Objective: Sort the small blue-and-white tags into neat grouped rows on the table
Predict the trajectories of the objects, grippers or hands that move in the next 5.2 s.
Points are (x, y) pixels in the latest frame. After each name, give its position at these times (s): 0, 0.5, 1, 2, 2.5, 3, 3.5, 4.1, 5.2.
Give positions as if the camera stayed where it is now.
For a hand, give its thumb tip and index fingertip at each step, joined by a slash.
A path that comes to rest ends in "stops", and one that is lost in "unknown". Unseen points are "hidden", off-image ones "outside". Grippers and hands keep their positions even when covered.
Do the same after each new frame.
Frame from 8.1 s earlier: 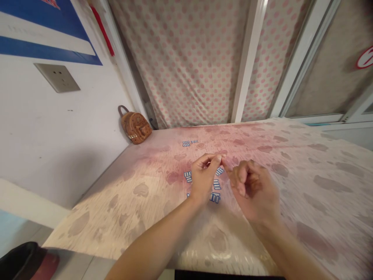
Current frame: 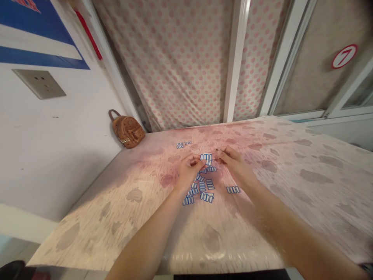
small stack of blue-and-white tags: (206, 158) (207, 158) (207, 160) (206, 160) (202, 159) (192, 152) (193, 153) (194, 155) (208, 163)
blue-and-white striped tag: (207, 198) (207, 198) (207, 198) (207, 198) (207, 198) (207, 198) (204, 198) (208, 176) (209, 164)
left hand: (207, 160)/(202, 161) (208, 159)/(206, 161) (209, 160)/(208, 161) (209, 160)/(209, 161) (199, 156)/(199, 158) (188, 150)/(188, 152) (190, 151)/(191, 153) (191, 153)/(191, 155) (208, 161)/(207, 163)
right hand: (215, 152)/(217, 156) (216, 155)/(217, 158) (213, 158)/(215, 161) (211, 160)/(211, 162) (215, 159)/(213, 160) (210, 182)/(208, 184) (208, 200)/(210, 195) (211, 175)/(211, 176) (214, 163)/(217, 167)

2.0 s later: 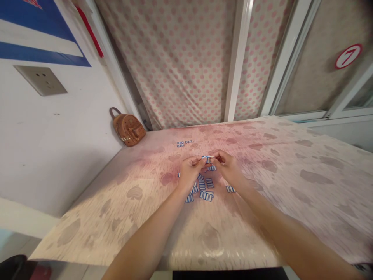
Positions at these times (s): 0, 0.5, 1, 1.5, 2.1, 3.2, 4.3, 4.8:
small stack of blue-and-white tags: (207, 159) (203, 158) (192, 151) (194, 152) (194, 154) (208, 162) (191, 150) (193, 152)
blue-and-white striped tag: (206, 196) (206, 196) (206, 196) (204, 196) (209, 175) (209, 163) hidden hidden
left hand: (209, 159)/(209, 160) (199, 155)/(200, 157) (189, 149)/(189, 151) (190, 150)/(191, 152) (192, 152)/(192, 154) (208, 160)/(208, 162) (188, 149)/(189, 150) (189, 151)/(191, 152)
right hand: (212, 159)/(212, 161) (215, 158)/(213, 159) (210, 181)/(208, 183) (208, 198)/(210, 194) (212, 174)/(211, 175) (214, 162)/(217, 166) (199, 181)/(197, 185) (193, 192)/(189, 192)

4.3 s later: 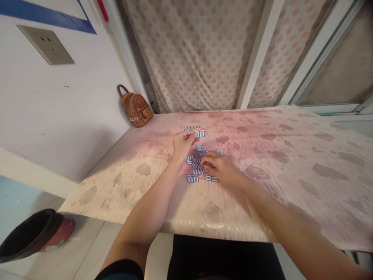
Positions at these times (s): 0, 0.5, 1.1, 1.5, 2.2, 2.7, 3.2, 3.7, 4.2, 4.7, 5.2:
small stack of blue-and-white tags: (200, 134) (202, 136) (204, 137) (204, 137) (215, 143) (219, 144) (219, 145) (218, 144) (201, 134) (201, 135) (209, 141)
blue-and-white striped tag: (198, 173) (197, 172) (200, 173) (200, 173) (224, 143) (220, 145) (220, 146) hidden hidden hidden hidden
blue-and-white striped tag: hidden hidden hidden hidden hidden hidden hidden hidden (196, 165) (199, 164) (214, 141)
left hand: (198, 132)/(198, 134) (198, 134)/(200, 136) (200, 135)/(201, 136) (200, 136)/(202, 138) (210, 141)/(212, 143) (214, 143)/(215, 144) (217, 145)/(217, 146) (213, 144)/(215, 145) (196, 134)/(198, 134) (196, 135)/(199, 135) (206, 140)/(206, 141)
right hand: (206, 164)/(203, 167) (199, 173)/(195, 173) (200, 174)/(197, 175) (202, 173)/(198, 174) (221, 145)/(223, 148) (221, 148)/(223, 152) (220, 149)/(223, 154) (220, 150)/(215, 142) (204, 163)/(202, 164) (200, 165)/(197, 164) (219, 144)/(217, 147)

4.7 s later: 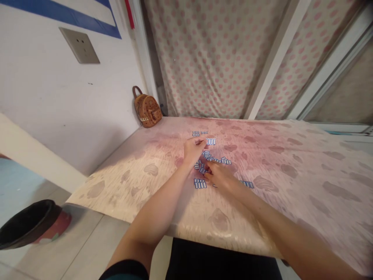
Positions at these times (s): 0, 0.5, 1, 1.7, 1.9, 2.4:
small stack of blue-and-white tags: (211, 142) (218, 148) (221, 150) stops
blue-and-white striped tag: (206, 170) (224, 148) (223, 151) (225, 152) (225, 152) hidden
left hand: (206, 141)/(209, 141) (215, 147)/(216, 148) (218, 149)/(218, 150) (222, 151)/(221, 151) (222, 151)/(222, 152) (222, 147)/(219, 149)
right hand: (207, 172)/(204, 170) (228, 152)/(226, 154) (228, 153)/(227, 156) (228, 153)/(228, 156) (228, 153)/(229, 157) (224, 155)/(222, 144)

